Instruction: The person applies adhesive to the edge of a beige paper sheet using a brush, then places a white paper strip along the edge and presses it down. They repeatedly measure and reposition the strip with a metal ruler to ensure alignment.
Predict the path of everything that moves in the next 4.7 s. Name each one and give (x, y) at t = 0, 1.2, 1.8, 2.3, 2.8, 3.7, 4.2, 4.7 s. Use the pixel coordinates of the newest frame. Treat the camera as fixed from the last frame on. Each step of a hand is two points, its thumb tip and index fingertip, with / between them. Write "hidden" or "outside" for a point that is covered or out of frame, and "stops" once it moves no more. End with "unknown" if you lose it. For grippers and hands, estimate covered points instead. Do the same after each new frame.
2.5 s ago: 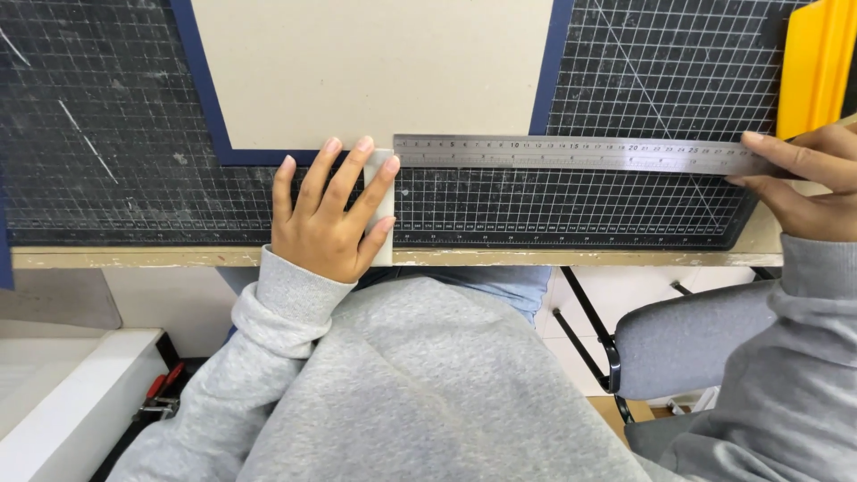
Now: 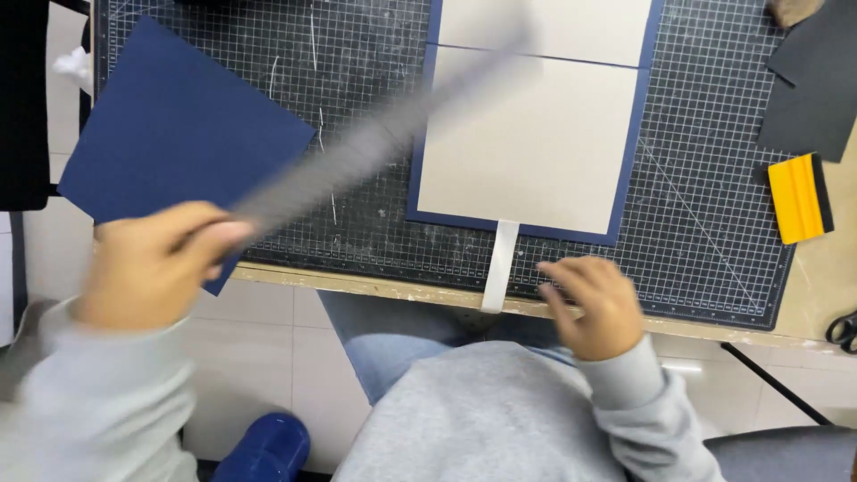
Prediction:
long metal ruler: (274, 204) (229, 183) (250, 188) (250, 190) (250, 188) (212, 276) hidden (614, 246)
left hand: (227, 225)/(228, 234) (321, 181)/(285, 206) (319, 177)/(289, 182) (321, 176)/(290, 179) (320, 176)/(291, 180) (232, 289)/(176, 288) unknown
right hand: (539, 287)/(539, 266) (510, 239)/(503, 223) (504, 245)/(499, 226) (507, 249)/(501, 229) (507, 247)/(499, 229) (490, 280)/(473, 272) outside (700, 249)/(701, 190)

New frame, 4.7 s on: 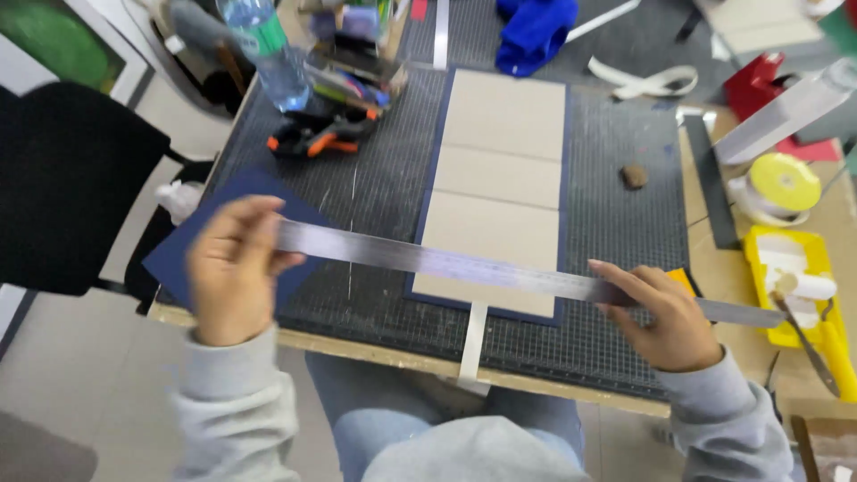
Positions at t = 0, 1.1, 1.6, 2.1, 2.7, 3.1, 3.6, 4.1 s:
long metal ruler: (536, 280) (589, 301) stops
left hand: (267, 218)/(273, 207) (402, 291)/(405, 276) (402, 291)/(405, 275) (416, 292)/(403, 276) (415, 292)/(403, 277) (415, 293)/(403, 277) (415, 293)/(402, 278) (400, 291)/(401, 276)
right hand: (604, 309)/(591, 268) (613, 336)/(609, 307) (607, 335)/(608, 306) (614, 345)/(614, 315) (612, 343)/(614, 313) stops

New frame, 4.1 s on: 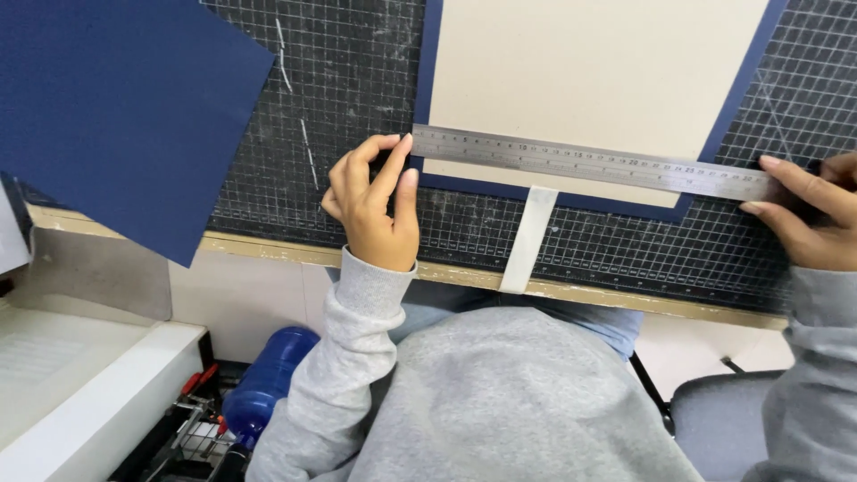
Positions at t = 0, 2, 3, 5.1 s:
long metal ruler: (763, 186) outside outside outside
left hand: (411, 171)/(412, 139) (561, 255)/(560, 196) (561, 257)/(559, 196) (422, 222)/(384, 173)
right hand: (748, 203)/(775, 157) outside outside outside

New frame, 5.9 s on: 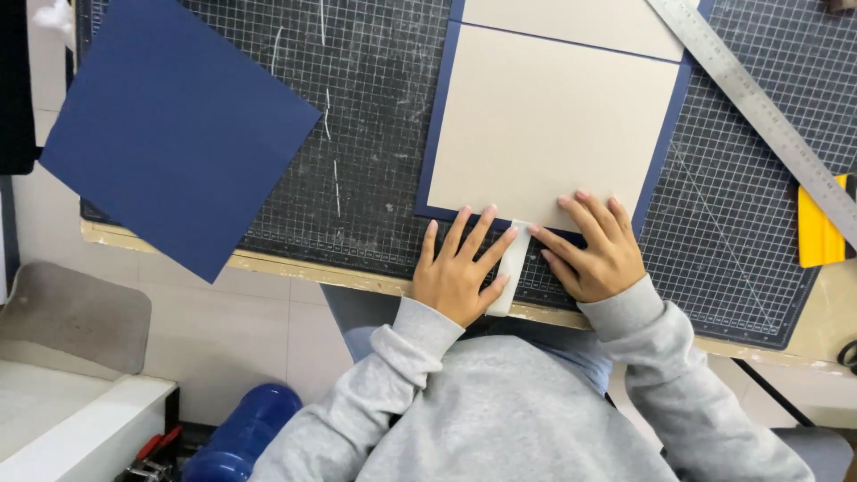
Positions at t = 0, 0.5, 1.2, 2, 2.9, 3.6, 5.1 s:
left hand: (509, 275)/(517, 230) (511, 280)/(520, 233) (507, 271)/(521, 226) (511, 320)/(522, 281) (508, 323)/(512, 280) (522, 272)/(513, 216) (513, 279)/(513, 228)
right hand: (543, 248)/(534, 230) (546, 245)/(530, 227) (540, 254)/(528, 233) (525, 263)/(518, 227) (523, 263)/(519, 228) (524, 266)/(525, 231) (770, 101)/(798, 49)

